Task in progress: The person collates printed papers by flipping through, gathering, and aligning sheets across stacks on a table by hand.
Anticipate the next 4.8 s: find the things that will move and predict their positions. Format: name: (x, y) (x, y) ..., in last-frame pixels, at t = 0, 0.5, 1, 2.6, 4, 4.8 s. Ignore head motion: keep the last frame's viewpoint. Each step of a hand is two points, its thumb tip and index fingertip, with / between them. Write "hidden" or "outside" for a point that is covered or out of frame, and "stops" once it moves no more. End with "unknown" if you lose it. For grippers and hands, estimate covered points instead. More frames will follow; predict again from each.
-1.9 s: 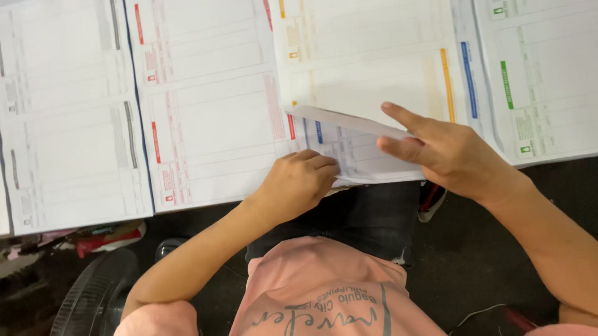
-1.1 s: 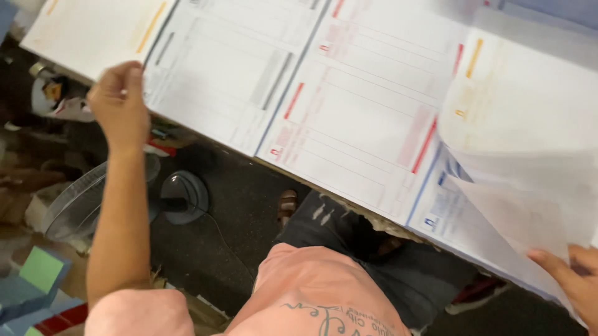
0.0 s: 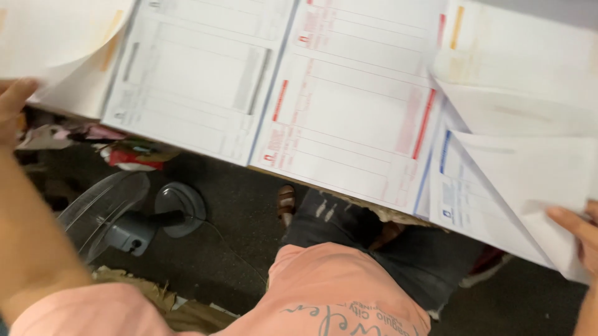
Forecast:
set of printed forms with yellow top sheet: (528, 121) (516, 128) (521, 127) (538, 180) outside outside
set of printed forms with yellow top sheet: (56, 47) (147, 68) (186, 57) (346, 77) (497, 133) (520, 132)
left hand: (24, 88)/(22, 79) (212, 153)/(215, 135) (191, 139)/(190, 135) (327, 147)/(336, 136) (479, 235)/(482, 224) (493, 211)/(495, 207)
right hand: (548, 212)/(550, 217) (549, 220)/(558, 229) (527, 226)/(533, 228) (596, 281)/(587, 266) outside outside

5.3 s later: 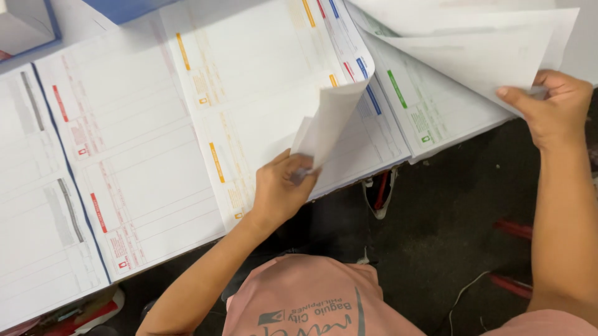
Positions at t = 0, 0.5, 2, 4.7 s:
set of printed forms with yellow top sheet: (486, 42) (507, 17) (353, 95) (158, 28)
left hand: (315, 169)/(312, 164) (326, 188)/(346, 171) (423, 174)/(427, 158) outside
right hand: (502, 92)/(511, 88) (578, 44)/(570, 27) (412, 151)/(420, 164) unknown

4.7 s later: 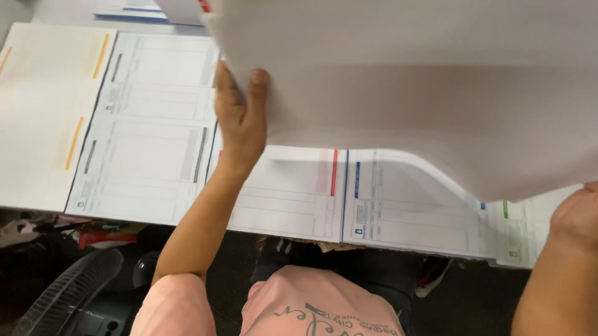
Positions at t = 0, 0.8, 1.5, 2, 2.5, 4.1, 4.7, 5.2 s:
set of printed forms with yellow top sheet: (411, 84) (418, 108) (392, 101) (359, 116) outside outside outside outside
left hand: (264, 76)/(260, 65) (281, 92)/(268, 67) (277, 94)/(273, 87) (297, 84)/(298, 83) unknown

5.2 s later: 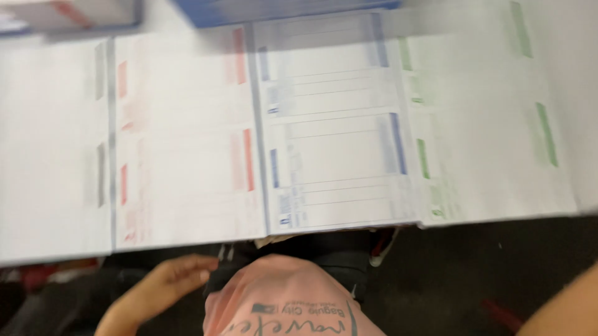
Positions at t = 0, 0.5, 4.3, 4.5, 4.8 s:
set of printed forms with yellow top sheet: hidden outside hidden hidden (19, 160)
left hand: (206, 275)/(215, 262) (49, 256)/(54, 239) unknown

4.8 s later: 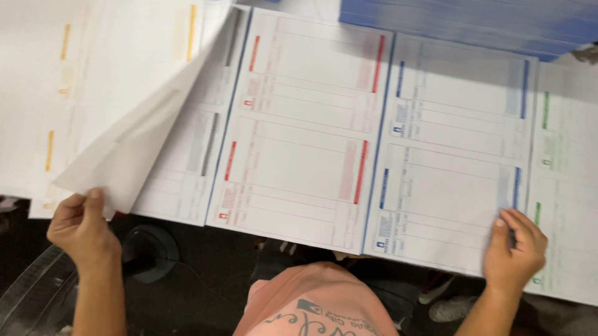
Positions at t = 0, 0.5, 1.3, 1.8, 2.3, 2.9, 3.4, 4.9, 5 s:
set of printed forms with yellow top sheet: (121, 103) (226, 119) (303, 133) (300, 136) (330, 137) (413, 163) (432, 167) (468, 172) (456, 171)
left hand: (93, 194)/(91, 198) (246, 227)/(250, 219) (307, 253)/(314, 241) (293, 226)/(290, 224) (339, 246)/(354, 238) (440, 265)/(457, 257) (441, 271)/(449, 265) (479, 234)/(470, 187) (476, 250)/(475, 197)
right hand: (497, 224)/(498, 218) (501, 218)/(501, 212) (499, 215)/(501, 209) (499, 215)/(502, 210) (501, 215)/(504, 210) (546, 229)/(544, 221) (551, 235)/(550, 224) (459, 248)/(477, 228) (467, 246)/(477, 234)

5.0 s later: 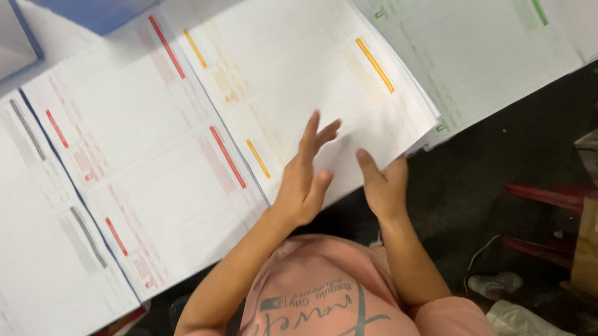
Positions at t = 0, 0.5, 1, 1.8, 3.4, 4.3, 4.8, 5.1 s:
set of printed forms with yellow top sheet: (308, 89) (463, 52) (467, 44) (458, 29) (420, 9) outside (404, 27) outside
left hand: (323, 166)/(308, 113) (405, 131)/(436, 99) (403, 86)/(428, 71) (419, 61)/(425, 52) outside (199, 19)/outside outside (318, 18)/(314, 4)
right hand: (358, 151)/(366, 133) (532, 86)/(548, 65) (440, 121)/(455, 99) (458, 112)/(467, 98) outside (493, 58)/(489, 57) (525, 115)/(520, 100) outside

